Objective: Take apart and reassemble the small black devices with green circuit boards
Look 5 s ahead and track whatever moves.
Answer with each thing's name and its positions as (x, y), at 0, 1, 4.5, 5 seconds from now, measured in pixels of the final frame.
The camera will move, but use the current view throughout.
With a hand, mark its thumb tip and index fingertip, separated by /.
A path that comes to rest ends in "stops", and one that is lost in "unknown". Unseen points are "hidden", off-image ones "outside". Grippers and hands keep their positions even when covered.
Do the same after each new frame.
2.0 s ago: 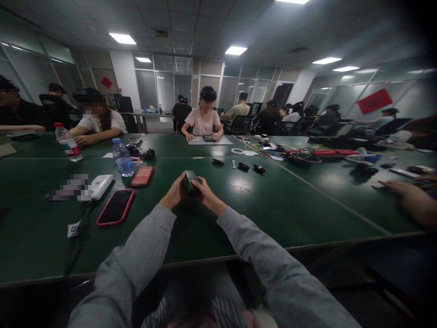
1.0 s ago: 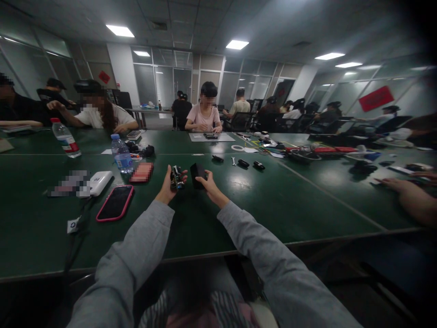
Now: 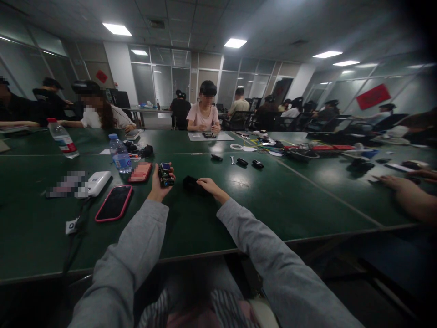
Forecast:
green circuit board: (166, 174) (180, 168) hidden (265, 162)
black plastic device case: (192, 184) hidden hidden (259, 164)
right hand: (196, 182)/(194, 183) (176, 181)/(184, 160) unknown

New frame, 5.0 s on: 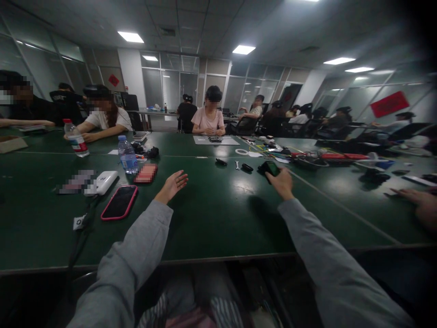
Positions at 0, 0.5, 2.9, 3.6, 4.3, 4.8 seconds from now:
green circuit board: (271, 169) (190, 183) (174, 180) (174, 179) (185, 173) (199, 169)
black plastic device case: (265, 170) (185, 187) (196, 182) (196, 189) (199, 189) (199, 189)
left hand: (182, 173)/(183, 171) (187, 174)/(186, 173) (167, 167)/(181, 169) (167, 167)/(180, 167) unknown
right hand: (267, 173)/(279, 169) (186, 190)/(189, 178) (201, 180)/(198, 180) (200, 180)/(198, 179) (181, 183)/(188, 164) (194, 173)/(200, 166)

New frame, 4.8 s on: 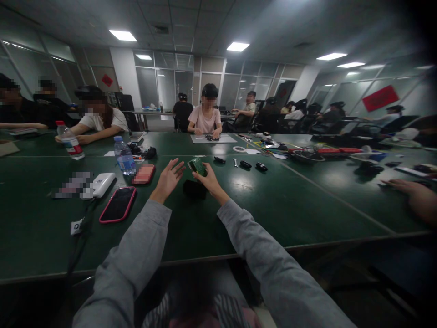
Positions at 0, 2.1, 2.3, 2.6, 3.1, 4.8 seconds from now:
green circuit board: (198, 168) (316, 184) (315, 185) hidden hidden hidden
black plastic device case: (194, 189) (309, 190) (309, 191) hidden hidden (182, 184)
left hand: (172, 161)/(179, 159) (176, 172)/(180, 171) (178, 173)/(181, 172) (178, 173)/(181, 172) (180, 173)/(182, 172) (178, 170)/(191, 176)
right hand: (193, 173)/(198, 165) (313, 186)/(323, 190) (313, 189)/(321, 192) unknown

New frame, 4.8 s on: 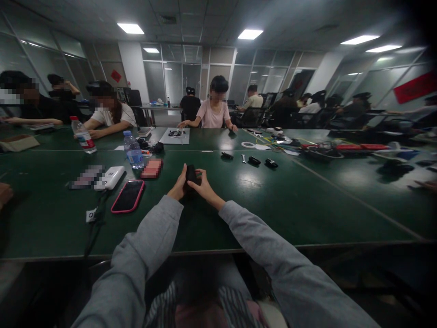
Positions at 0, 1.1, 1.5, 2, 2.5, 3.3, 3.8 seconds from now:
green circuit board: hidden (183, 175) (182, 175) (178, 173) (181, 175) (184, 167) (205, 163)
black plastic device case: (191, 177) (199, 169) (199, 172) (196, 180) (199, 183) stops
left hand: (185, 164)/(198, 170) (171, 166)/(185, 164) (170, 165)/(184, 163) (168, 165)/(181, 162) (172, 163)/(187, 162) (173, 157)/(185, 154) (176, 154)/(188, 151)
right hand: (189, 182)/(195, 171) (198, 171)/(202, 163) (199, 174)/(202, 168) (201, 177)/(200, 176) (201, 179)/(200, 180) (180, 179)/(186, 159) (200, 164)/(205, 160)

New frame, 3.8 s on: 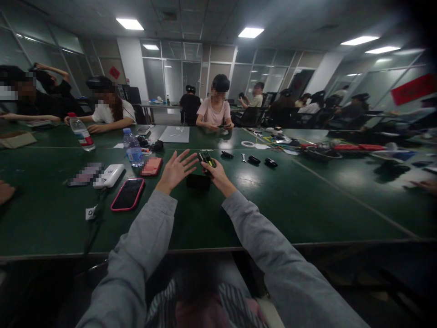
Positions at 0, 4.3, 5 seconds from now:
green circuit board: (206, 161) (189, 173) hidden
black plastic device case: (198, 182) (186, 178) (192, 173)
left hand: (177, 151)/(189, 149) (183, 163)/(186, 166) (186, 162)/(196, 168)
right hand: (201, 162)/(205, 159) (186, 179)/(194, 167) (189, 175)/(197, 169)

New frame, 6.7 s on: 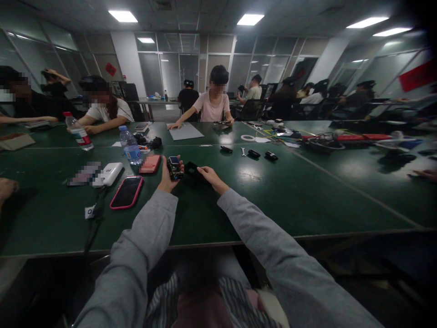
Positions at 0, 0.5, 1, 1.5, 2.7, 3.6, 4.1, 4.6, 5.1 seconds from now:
green circuit board: (175, 168) (177, 169) (177, 166) (184, 162) (202, 166) hidden hidden hidden (186, 170)
black plastic device case: (195, 171) (196, 176) (194, 177) (194, 177) (199, 174) hidden hidden hidden (183, 175)
right hand: (197, 167)/(197, 170) (198, 170)/(199, 173) (200, 161)/(196, 161) (181, 173)/(187, 155) (201, 170)/(203, 164) unknown

